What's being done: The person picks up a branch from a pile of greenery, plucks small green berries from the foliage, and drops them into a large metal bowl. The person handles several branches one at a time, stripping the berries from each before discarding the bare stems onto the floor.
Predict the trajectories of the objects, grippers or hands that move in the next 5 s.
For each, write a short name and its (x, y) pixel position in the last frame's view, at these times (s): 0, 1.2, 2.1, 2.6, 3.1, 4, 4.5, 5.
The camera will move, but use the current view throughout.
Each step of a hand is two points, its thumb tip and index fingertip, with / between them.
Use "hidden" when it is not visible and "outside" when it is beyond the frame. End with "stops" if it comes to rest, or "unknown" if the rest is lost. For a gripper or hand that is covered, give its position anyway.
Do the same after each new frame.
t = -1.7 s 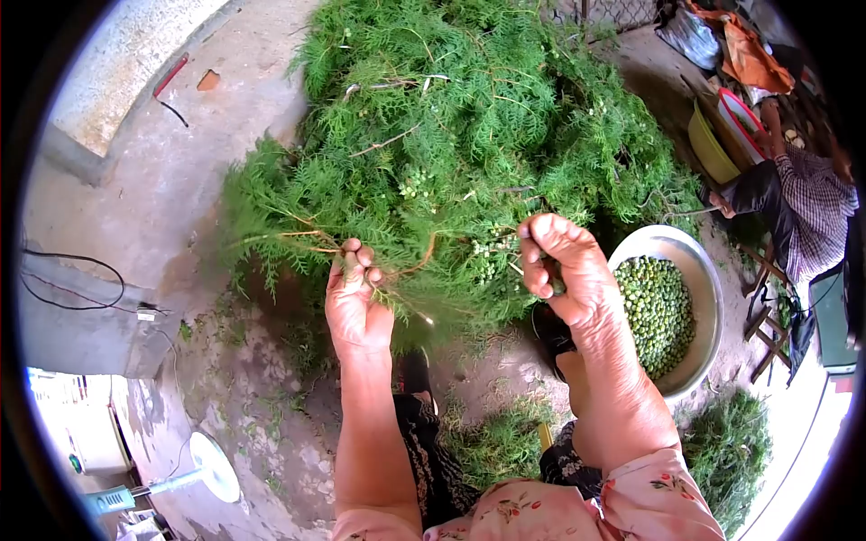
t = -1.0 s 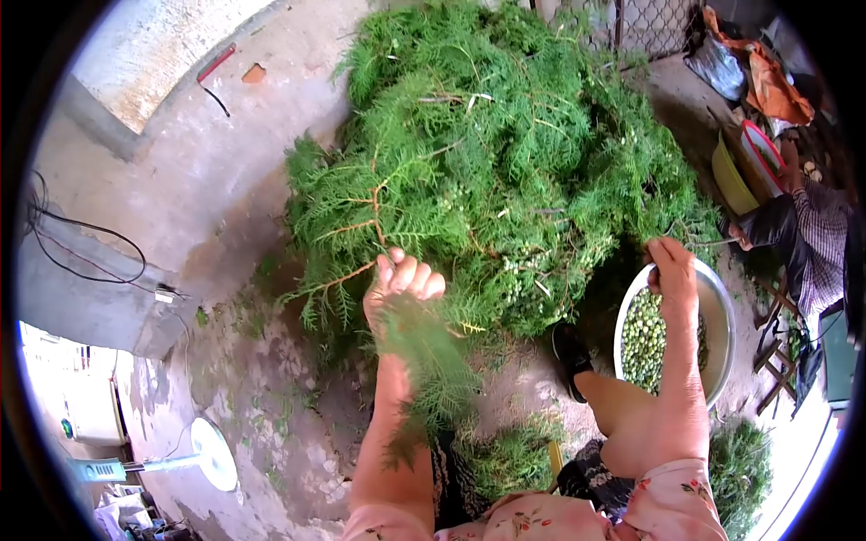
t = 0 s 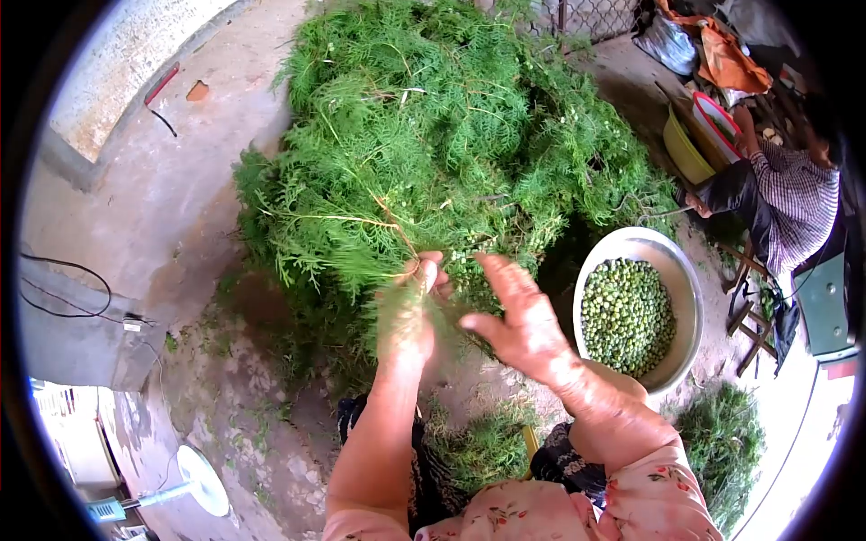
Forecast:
forked cypress branch with orange stem: (388, 227) (649, 277) hidden hidden hidden hidden hidden hidden
small thin cypress sprig: hidden hidden hidden (474, 244) (441, 232) (441, 266) (573, 240) hidden
left hand: (427, 261)/(435, 258) (332, 280)/(341, 276) (302, 284)/(314, 280) (318, 275)/(330, 271) (320, 279)/(331, 274) (361, 313)/(366, 312) (336, 294)/(339, 283) (346, 301)/(351, 293)
right hand: (466, 318)/(484, 257) (696, 320)/(688, 325) (557, 251)/(556, 242) (490, 250)/(491, 244) (481, 220)/(488, 221) (556, 213)/(552, 223) (590, 225)/(585, 239) (745, 435)/(740, 440)

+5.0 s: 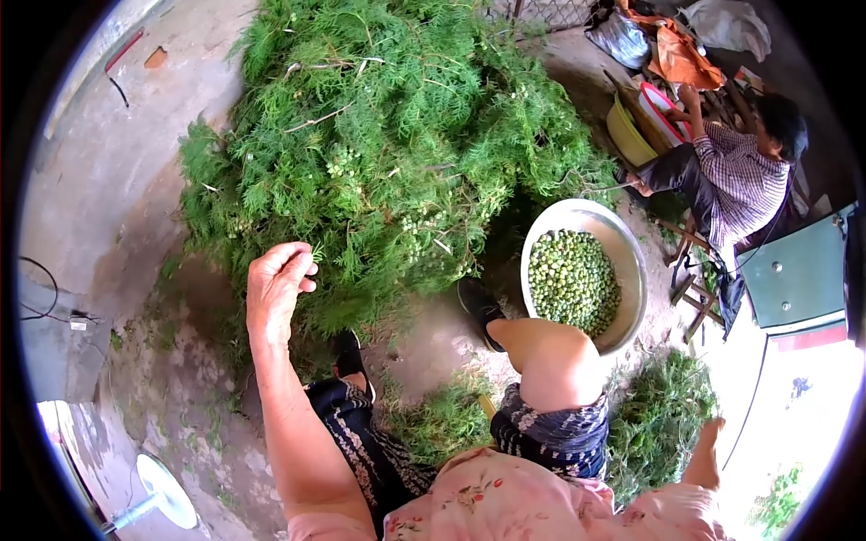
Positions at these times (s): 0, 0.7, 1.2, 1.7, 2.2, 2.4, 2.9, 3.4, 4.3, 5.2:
large cypress branch with green berries: hidden hidden (454, 223) (456, 219) (448, 188) (437, 181) (434, 194) (426, 213) (451, 190) (658, 477)
left hand: (307, 254)/(311, 247) (363, 234)/(364, 230) (380, 232)/(380, 225) (390, 230)/(387, 222) (360, 231)/(358, 224) (348, 232)/(348, 226) (308, 234)/(311, 228) (290, 241)/(295, 233) (289, 248)/(294, 244) (328, 367)/(332, 353)
right hand: (704, 390)/(699, 394) (519, 252)/(515, 249) (485, 219)/(480, 215) (485, 208)/(480, 207) (469, 164)/(458, 159) (459, 151)/(449, 146) (458, 192)/(457, 193) (454, 227)/(458, 230) (543, 151)/(550, 152) (835, 320)/(848, 277)

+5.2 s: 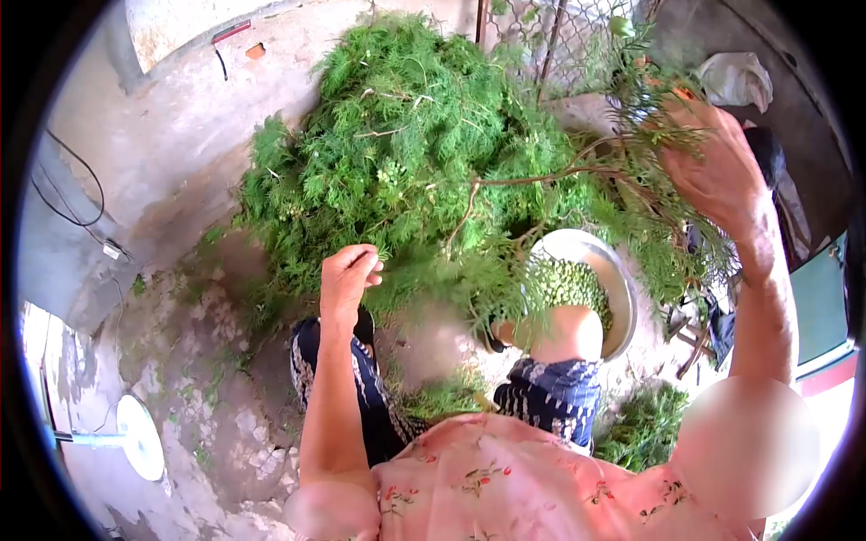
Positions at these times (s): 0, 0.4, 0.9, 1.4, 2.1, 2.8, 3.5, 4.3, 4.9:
large cypress branch with green berries: (562, 216) (510, 319) (499, 367) (484, 320) (486, 322) (488, 319) (504, 329) (497, 340) (488, 328)
left hand: (372, 255)/(376, 251) (464, 323)/(471, 309) (493, 325)/(494, 316) (471, 321)/(469, 313) (485, 339)/(484, 326) (482, 349)/(477, 332) (494, 337)/(494, 333) (488, 336)/(491, 330) (450, 316)/(464, 313)
right hand: (667, 145)/(655, 117) (555, 327)/(559, 300) (518, 302)/(512, 285) (503, 342)/(502, 336) (514, 341)/(520, 340) (507, 349)/(514, 334) (506, 333)/(511, 312) (554, 291)/(548, 288) (486, 367)/(483, 362)

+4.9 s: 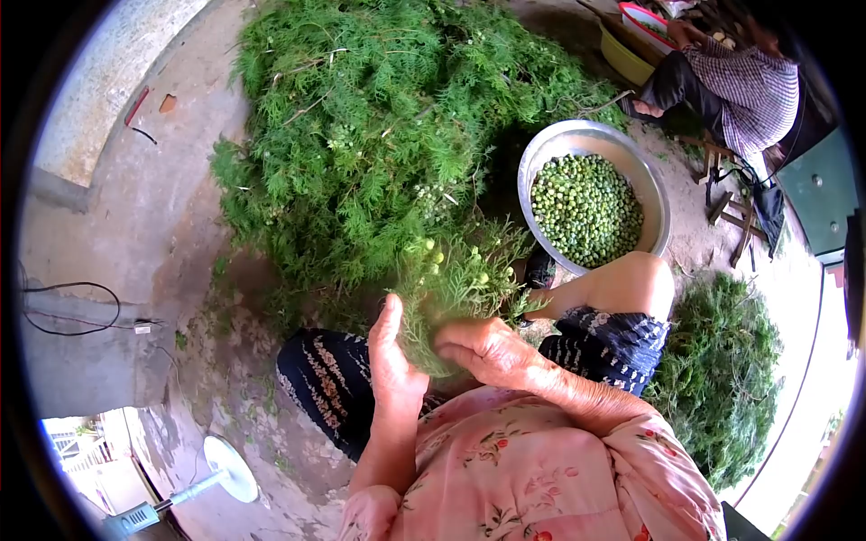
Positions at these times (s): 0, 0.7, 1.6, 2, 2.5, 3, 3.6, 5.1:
large cypress branch with green berries: (453, 291) (454, 301) (457, 307) (459, 316) (456, 315) (458, 315) (453, 314) (463, 327)
left hand: (391, 300)/(413, 287) (408, 303)/(410, 307) (421, 315)/(422, 310) (437, 319)/(435, 311) (428, 321)/(429, 311) (430, 318)/(431, 309) (428, 319)/(429, 309) (442, 323)/(438, 307)
right hand: (445, 351)/(441, 344) (490, 289)/(475, 283) (488, 266)/(481, 267) (476, 286)/(468, 291) (482, 308)/(458, 292) (477, 296)/(469, 284) (469, 305)/(461, 298) (511, 283)/(500, 279)

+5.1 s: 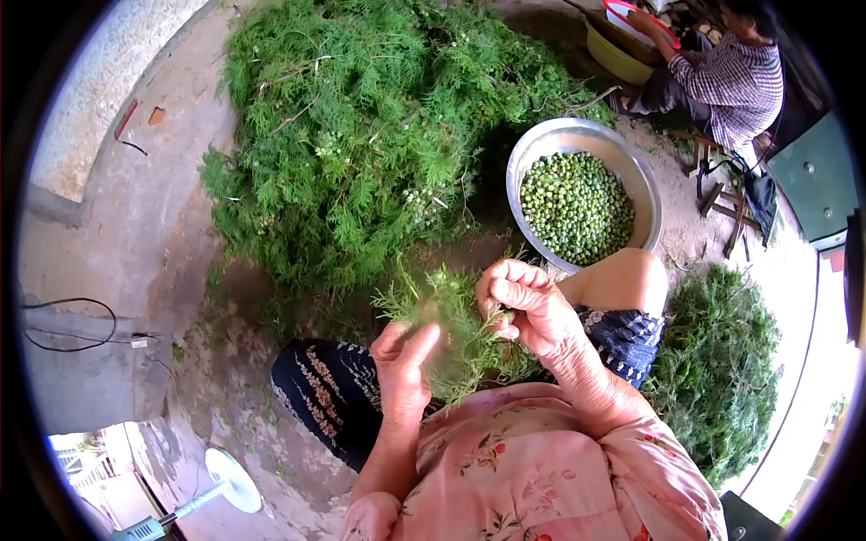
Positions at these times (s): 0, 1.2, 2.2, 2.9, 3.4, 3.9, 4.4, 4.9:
large cypress branch with green berries: (453, 331) (455, 347) (453, 336) (452, 324) (438, 321) (425, 312) (423, 279) (430, 252)
left hand: (433, 328)/(428, 312) (432, 318)/(426, 310) (422, 309)/(422, 312) (380, 307)/(396, 312) (349, 305)/(362, 309) (334, 299)/(348, 306) (335, 251)/(355, 253) (443, 277)/(405, 251)
right hand: (500, 286)/(488, 282) (456, 293)/(446, 296) (484, 272)/(468, 272) (622, 192)/(629, 203) (524, 260)/(515, 266) (471, 344)/(455, 320) (448, 303)/(443, 287) (427, 323)/(430, 298)

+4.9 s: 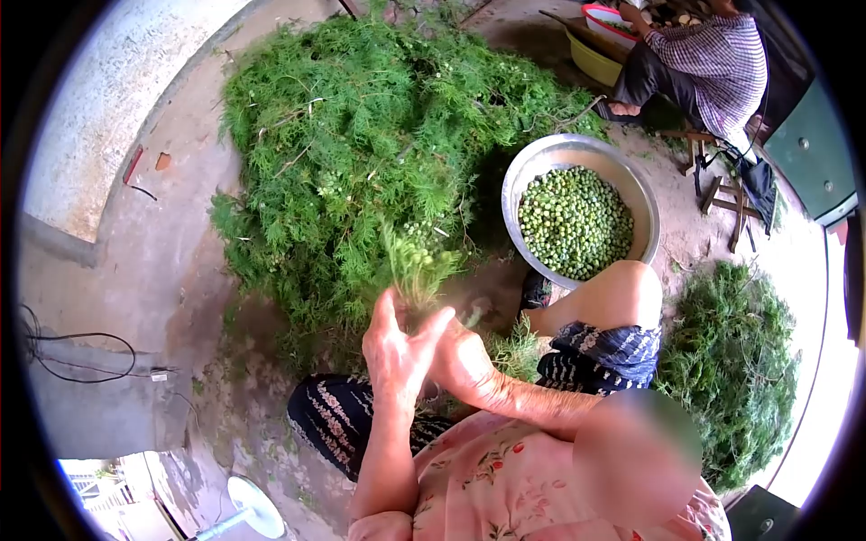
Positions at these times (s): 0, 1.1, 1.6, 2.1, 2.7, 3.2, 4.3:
large cypress branch with green berries: (422, 287) (408, 321) (404, 329) (413, 329) (422, 331) (426, 335) (454, 348)
left hand: (434, 310)/(398, 288) (408, 331)/(405, 317) (404, 333)/(395, 329) (408, 333)/(406, 331) (411, 335)/(409, 335) (426, 334)/(425, 342) (431, 334)/(432, 352)
right hand: (425, 352)/(427, 329) (439, 347)/(420, 323) (456, 331)/(454, 319) (433, 335)/(435, 315) (482, 280)/(477, 289) (434, 332)/(435, 308) (445, 310)/(440, 303)

